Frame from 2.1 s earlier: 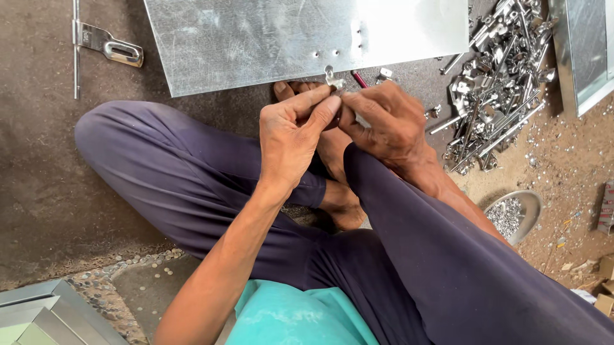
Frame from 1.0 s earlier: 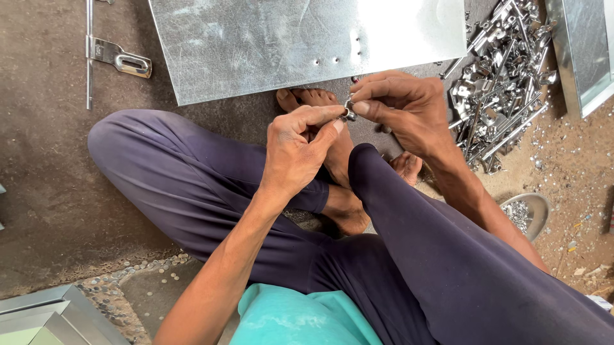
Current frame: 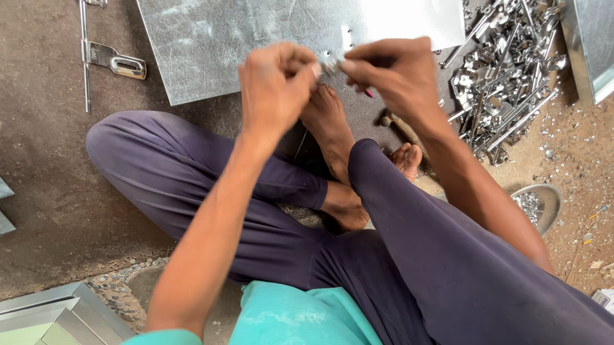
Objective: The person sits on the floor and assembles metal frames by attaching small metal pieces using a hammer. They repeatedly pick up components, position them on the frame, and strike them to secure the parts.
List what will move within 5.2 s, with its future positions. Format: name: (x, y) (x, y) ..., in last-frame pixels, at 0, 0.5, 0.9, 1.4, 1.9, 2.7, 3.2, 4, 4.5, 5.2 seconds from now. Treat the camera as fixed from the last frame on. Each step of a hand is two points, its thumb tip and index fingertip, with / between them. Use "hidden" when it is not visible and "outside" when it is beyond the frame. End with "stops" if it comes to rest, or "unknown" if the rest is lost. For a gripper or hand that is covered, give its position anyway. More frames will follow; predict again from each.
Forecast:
galvanized sheet metal tray panel: (299, 36) (299, 36) outside outside outside outside (243, 12) (256, 10) (262, 11) (255, 0)
wooden-handled hammer: (408, 134) (408, 134) (408, 134) (408, 134) (408, 134) (408, 134) (408, 134) (349, 69) (341, 45) (351, 60)
left hand: (315, 71)/(314, 65) (308, 52)/(304, 46) (221, 81)/(229, 75) (346, 27)/outside (287, 7)/(295, 9) (283, 48)/(282, 56) (293, 52)/(294, 48) (278, 46)/(280, 38) (282, 46)/(279, 37) (277, 48)/(274, 36)
right hand: (348, 69)/(349, 61) (334, 64)/(325, 34) (334, 75)/(318, 50) outside (335, 44)/(345, 22) (399, 11)/(399, 7) (378, 18)/(377, 19) (366, 111)/(362, 111) (343, 97)/(348, 101) (349, 89)/(347, 98)

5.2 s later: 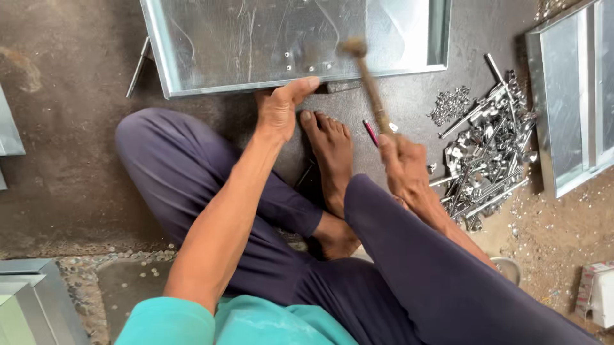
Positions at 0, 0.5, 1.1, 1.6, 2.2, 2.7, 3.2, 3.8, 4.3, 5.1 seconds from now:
galvanized sheet metal tray panel: (297, 34) (315, 3) (344, 14) (351, 18) (340, 14) outside outside outside outside outside
wooden-handled hammer: (372, 98) outside (438, 37) (424, 48) (452, 87) (468, 107) (457, 84) stops
small metal bolt guide bracket: (393, 127) (393, 127) (393, 127) (393, 127) (393, 127) (393, 127) (393, 117) (392, 102) (400, 109) (405, 60)
left hand: (307, 76)/(306, 66) (336, 35)/(336, 43) (338, 53)/(321, 41) (339, 52)/(324, 43) (340, 44)/(318, 46) (389, 111)/(374, 115) (406, 125)/(411, 117) (398, 110)/(395, 99) (403, 110)/(405, 103) (382, 19)/outside
right hand: (364, 122)/(361, 129) (401, 44)/(427, 38) (408, 132)/(399, 136) (366, 110)/(362, 119) (345, 113)/(341, 103) (433, 154)/(442, 168) (464, 125)/(467, 125) (416, 114)/(417, 110) (436, 105)/(432, 97) (427, 62)/(425, 42)

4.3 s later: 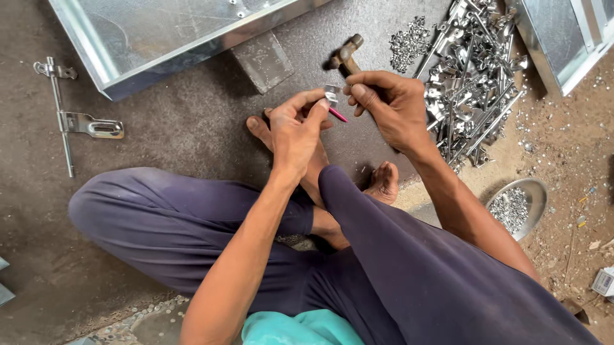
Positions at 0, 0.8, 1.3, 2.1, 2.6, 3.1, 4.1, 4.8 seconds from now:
galvanized sheet metal tray panel: (178, 29) (165, 16) outside outside outside (205, 3) (236, 72) (260, 70)
wooden-handled hammer: (353, 72) (353, 72) (353, 72) (353, 72) hidden hidden (338, 128) (383, 174)
small metal bolt guide bracket: (331, 95) (307, 51) outside outside hidden hidden hidden hidden
left hand: (326, 101)/(327, 92) (246, 31)/outside unknown
right hand: (352, 87)/(346, 79) (316, 52)/(309, 31) outside outside outside (263, 72)/(260, 76) (314, 116)/(324, 101) (398, 191)/(398, 184)

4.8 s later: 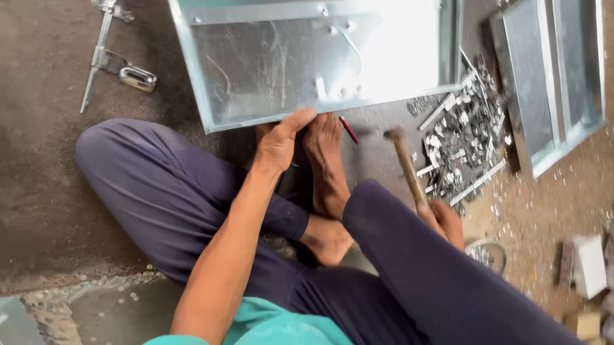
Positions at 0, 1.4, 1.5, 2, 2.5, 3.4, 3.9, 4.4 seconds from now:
galvanized sheet metal tray panel: (321, 48) (314, 55) (318, 42) (374, 5) (346, 19) (347, 45) (351, 45) (348, 35)
wooden-handled hammer: (410, 172) (405, 160) (406, 147) (415, 109) (409, 111) (401, 113) (421, 89) hidden
left hand: (309, 112)/(299, 93) (302, 100)/(308, 98) (308, 95)/(313, 90) (333, 13)/(330, 20) (314, 84)/(322, 81) (259, 52)/(229, 45) (262, 48)/(226, 37) (262, 49)/(227, 39)
right hand: (417, 192)/(416, 188) (412, 184)/(417, 181) (415, 179)/(427, 178) (280, 69)/(291, 29) (349, 84)/(349, 63) (403, 163)/(395, 160) (409, 141)/(402, 156) (382, 154)/(378, 164)

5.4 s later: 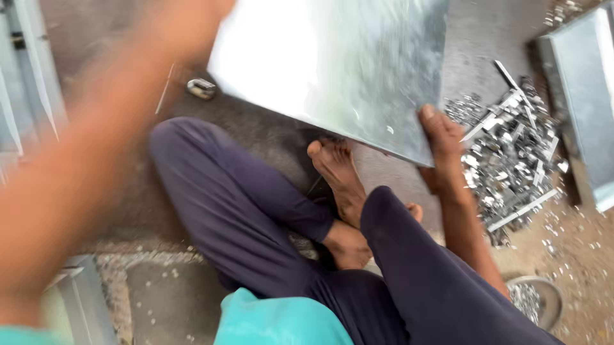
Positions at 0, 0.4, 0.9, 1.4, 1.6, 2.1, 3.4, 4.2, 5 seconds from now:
galvanized sheet metal tray panel: (336, 62) (337, 95) stops
steel sliding bolt latch with hasp: (194, 66) (192, 65) (191, 72) (312, 61) (307, 59) (307, 57) (291, 32) (278, 37) (277, 41)
left hand: (311, 79)/(290, 94) (196, 48)/(183, 33) (194, 41)/(188, 34) (385, 70)/(387, 62) (373, 64)/(373, 57) (380, 58)/(379, 51) (328, 38)/(326, 31) (317, 40)/(318, 35) (258, 49)/(245, 24)
right hand: (422, 120)/(410, 121) (453, 122)/(456, 120) (463, 93)/(466, 93) (453, 103)/(459, 99) (444, 101)/(449, 97) (410, 97)/(413, 94) (344, 25)/(350, 31) (322, 52)/(324, 47) (330, 45)/(335, 44)

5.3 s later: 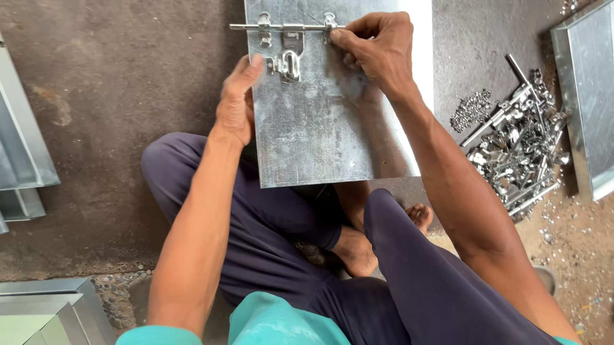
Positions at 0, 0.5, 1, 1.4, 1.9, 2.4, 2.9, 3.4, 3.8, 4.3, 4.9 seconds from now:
galvanized sheet metal tray panel: (341, 79) (363, 88) (457, 38) (369, 41) (344, 37) outside (319, 43) (321, 50) (314, 59) (318, 60) (316, 54)
wooden-handled hammer: (453, 168) (453, 168) (453, 168) (453, 168) (453, 168) (453, 168) (425, 146) (448, 187) (403, 72) (402, 56) hidden
steel sliding bolt latch with hasp: (293, 38) (331, 3) (445, 138) (395, 124) (374, 113) (329, 33) (334, 148) (342, 151) (339, 143) stops
left hand: (258, 57)/(271, 48) (334, 87)/(319, 1) (405, 102)/(465, 80) (347, 138)/(356, 129) (343, 89)/(336, 82) (323, 17)/outside (333, 107)/(316, 85) (319, 102)/(325, 103) (313, 86)/(319, 88) (313, 84)/(319, 86) (310, 78)/(317, 79)
right hand: (337, 31)/(342, 28) (403, 16)/(395, 6) (446, 87)/(424, 77) (415, 77)/(383, 64) (394, 82)/(373, 73) (334, 52)/(364, 56) (426, 166)/(442, 156) (443, 230)/(444, 221) (402, 140)/(393, 156) (396, 123)/(395, 148) (380, 138)/(380, 147)

